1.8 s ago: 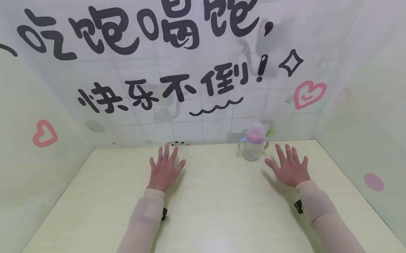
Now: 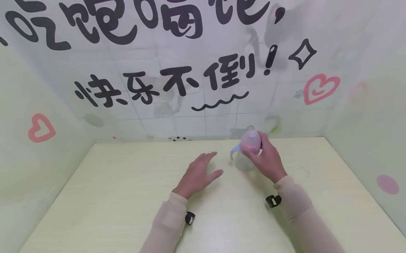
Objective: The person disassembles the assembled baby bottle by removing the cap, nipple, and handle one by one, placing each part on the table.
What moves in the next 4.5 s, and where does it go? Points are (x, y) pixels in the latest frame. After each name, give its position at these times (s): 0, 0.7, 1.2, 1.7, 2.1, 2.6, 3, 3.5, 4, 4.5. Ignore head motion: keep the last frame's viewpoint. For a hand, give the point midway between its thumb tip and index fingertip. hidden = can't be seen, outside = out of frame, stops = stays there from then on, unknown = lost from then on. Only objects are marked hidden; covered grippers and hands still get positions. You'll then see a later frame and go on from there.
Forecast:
clear dome bottle cap: (251, 137) (234, 151) (234, 152) (236, 153) (236, 152) (238, 151) (238, 150) (243, 147) (257, 141) (257, 149)
pink nipple ring with straw: (250, 146) (233, 159) (233, 160) (233, 160) (232, 159) (234, 158) (234, 158) (231, 157) (229, 153) (225, 151)
light blue bottle handle ring: (239, 148) (222, 161) (222, 162) (222, 162) (222, 161) (223, 161) (223, 160) (223, 161) (219, 159) (216, 158)
clear baby bottle body: (244, 160) (224, 168) (224, 169) (224, 169) (223, 168) (223, 168) (223, 168) (223, 168) (219, 167) (216, 164)
left hand: (213, 161) (225, 164) (226, 164) (224, 165) (224, 164) (226, 164) (225, 164) (223, 163) (219, 161) (216, 158)
right hand: (242, 141) (226, 152) (225, 153) (227, 152) (227, 151) (228, 150) (229, 150) (234, 146) (250, 140) (249, 147)

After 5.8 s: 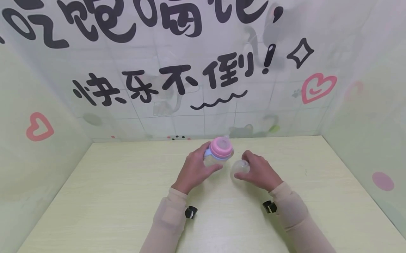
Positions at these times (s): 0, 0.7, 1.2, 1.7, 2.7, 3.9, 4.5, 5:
clear dome bottle cap: (240, 169) (238, 173) (237, 174) (236, 175) (236, 179) (236, 179) (236, 179) hidden
pink nipple ring with straw: (222, 147) hidden hidden (221, 147) (225, 149) (229, 151) (230, 153) (232, 154)
clear baby bottle body: (213, 161) hidden hidden (212, 161) (216, 163) (217, 165) stops
right hand: (233, 168) (230, 172) (228, 174) (227, 174) (226, 148) (223, 153) (223, 154) (226, 151)

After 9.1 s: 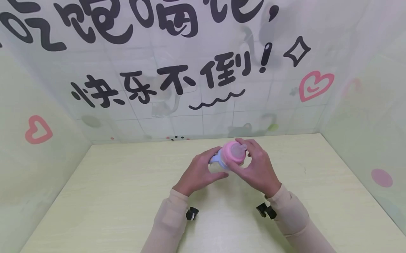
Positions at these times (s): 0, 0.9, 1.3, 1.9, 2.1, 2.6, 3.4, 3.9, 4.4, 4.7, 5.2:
pink nipple ring with straw: (235, 153) (247, 143) (252, 142) (261, 140) (262, 140) (260, 140) (247, 159) (248, 164) (253, 160) (256, 159) (255, 164)
light blue bottle handle ring: (219, 159) (221, 161) (221, 160) (221, 160) (221, 160) (218, 158) (213, 157) stops
right hand: (225, 151) (238, 142) (243, 141) (252, 139) (253, 138) (251, 140) (237, 161) (238, 166) (243, 163) (247, 162) (247, 167)

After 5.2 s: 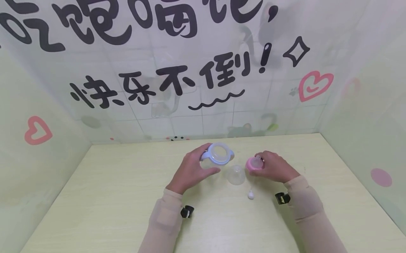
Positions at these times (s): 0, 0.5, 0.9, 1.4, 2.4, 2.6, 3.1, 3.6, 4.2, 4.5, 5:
light blue bottle handle ring: (211, 155) (211, 156) (212, 155) (211, 155) (215, 157) (215, 157) (216, 156) (219, 153) (227, 155) (227, 161) (224, 175)
clear baby bottle body: (211, 163) (211, 163) (212, 163) (211, 163) (216, 164) (215, 165) (215, 165) (214, 163) (207, 156) (206, 154) (204, 153)
right hand: (247, 168) (247, 167) (249, 166) (249, 163) (226, 155) (227, 156) (230, 154) (234, 152) (241, 152) (241, 159) (236, 172)

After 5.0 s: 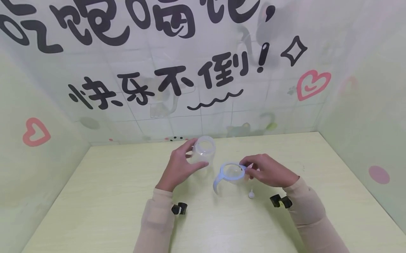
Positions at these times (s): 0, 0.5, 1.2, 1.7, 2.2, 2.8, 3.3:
light blue bottle handle ring: (223, 174) (218, 186) stops
clear baby bottle body: (203, 153) (203, 153) (205, 153) (205, 153) (204, 153) (213, 158) (212, 160)
left hand: (199, 151) (199, 151) (200, 152) (200, 152) (200, 152) (208, 155) (207, 157)
right hand: (235, 171) (230, 182) (230, 184) (232, 187) (230, 179) (216, 153) (213, 156)

